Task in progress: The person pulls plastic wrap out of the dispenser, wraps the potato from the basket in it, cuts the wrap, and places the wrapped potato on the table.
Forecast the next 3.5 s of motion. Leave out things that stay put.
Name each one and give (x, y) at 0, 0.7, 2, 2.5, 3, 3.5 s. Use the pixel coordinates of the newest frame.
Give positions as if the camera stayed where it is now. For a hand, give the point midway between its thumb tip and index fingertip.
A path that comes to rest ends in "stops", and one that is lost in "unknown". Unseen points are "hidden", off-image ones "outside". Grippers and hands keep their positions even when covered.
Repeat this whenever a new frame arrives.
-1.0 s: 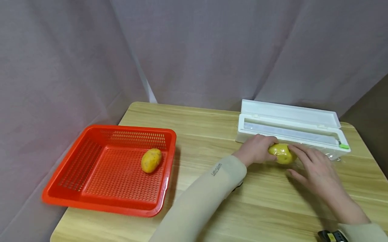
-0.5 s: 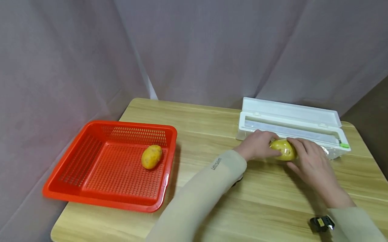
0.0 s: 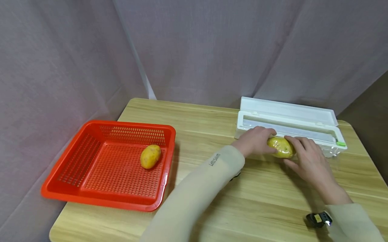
yellow potato: (281, 147) (285, 144) (284, 140) (287, 139) (288, 137) (294, 123)
sheet of clear plastic wrap: (284, 147) (285, 143) (285, 139) (288, 139) (288, 136) (294, 125)
left hand: (282, 142) (282, 140) (284, 138) (282, 131) (282, 130) (286, 123)
right hand: (290, 148) (293, 146) (295, 141) (295, 138) (298, 137) (302, 123)

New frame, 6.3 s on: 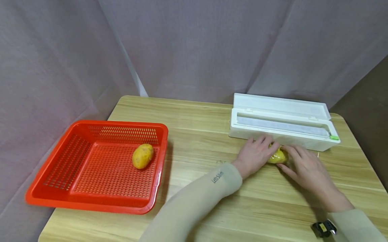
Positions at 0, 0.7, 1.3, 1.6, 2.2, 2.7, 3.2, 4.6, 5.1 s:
sheet of clear plastic wrap: (279, 153) (278, 151) (281, 152) (281, 153) (254, 151) stops
left hand: (276, 147) (276, 149) (272, 146) (269, 141) (291, 133) (311, 137) (327, 138) (341, 141) (341, 138)
right hand: (285, 156) (284, 155) (289, 150) (293, 149) (325, 136) (334, 136) (331, 136) (336, 139) unknown

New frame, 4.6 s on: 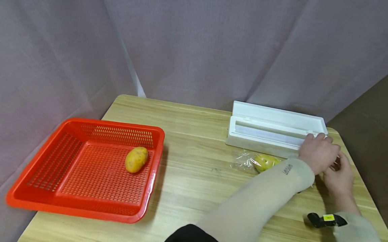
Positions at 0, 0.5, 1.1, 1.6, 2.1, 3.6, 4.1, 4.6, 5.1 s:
left hand: (337, 154) (337, 152) (333, 150) (331, 149) (329, 149) (324, 149) (283, 139) (253, 131) (244, 130)

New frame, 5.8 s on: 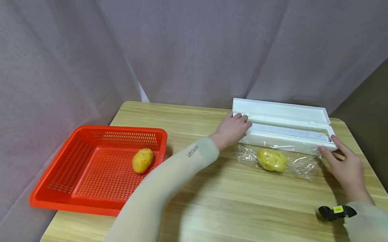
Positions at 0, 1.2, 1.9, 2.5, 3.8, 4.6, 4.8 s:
yellow potato: (272, 160) (272, 160) (272, 160) (272, 160) (269, 166) (258, 172) (252, 173)
sheet of clear plastic wrap: (279, 160) (272, 163) (269, 163) (269, 165) (262, 173) (247, 187) (239, 190)
left hand: (253, 131) (249, 144) (252, 155) (259, 157) (273, 159) (259, 162) (252, 164)
right hand: (331, 141) (331, 156) (318, 165) (318, 160) (287, 158) (270, 159) (262, 159)

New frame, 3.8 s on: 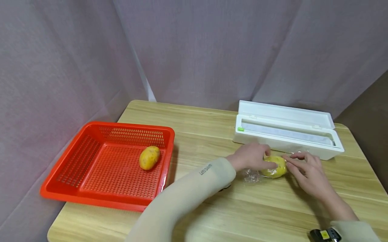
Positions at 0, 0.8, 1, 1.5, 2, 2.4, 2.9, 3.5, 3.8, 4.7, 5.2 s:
yellow potato: (273, 167) (263, 172) (256, 173) (245, 174) (247, 174) (247, 175) (247, 175) (249, 176) (248, 176) (248, 177) (247, 180)
sheet of clear plastic wrap: (273, 167) (261, 176) (255, 178) (245, 179) (246, 179) (247, 179) (247, 178) (247, 178) (247, 178) (245, 183) (242, 185)
left hand: (277, 161) (263, 163) (257, 165) (246, 167) (247, 169) (247, 170) (248, 170) (249, 172) (249, 172) (247, 169) (248, 173)
right hand: (291, 160) (274, 161) (266, 160) (254, 159) (270, 160) (268, 154) (267, 149) (265, 144) (265, 143) (254, 161) (254, 170)

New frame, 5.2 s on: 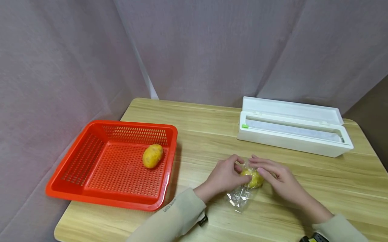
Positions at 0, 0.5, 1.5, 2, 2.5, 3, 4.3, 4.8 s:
yellow potato: (252, 177) (251, 179) (252, 180) (255, 181) (256, 182) (256, 185) (250, 185) (250, 185)
sheet of clear plastic wrap: (247, 184) (247, 183) (249, 182) (254, 181) (256, 182) (251, 178) stops
left hand: (253, 170) (253, 172) (255, 174) (256, 172) (253, 170) (260, 181) (256, 182) (256, 183)
right hand: (259, 167) (257, 176) (260, 169) (266, 164) (271, 166) (271, 172) (263, 159) (262, 158)

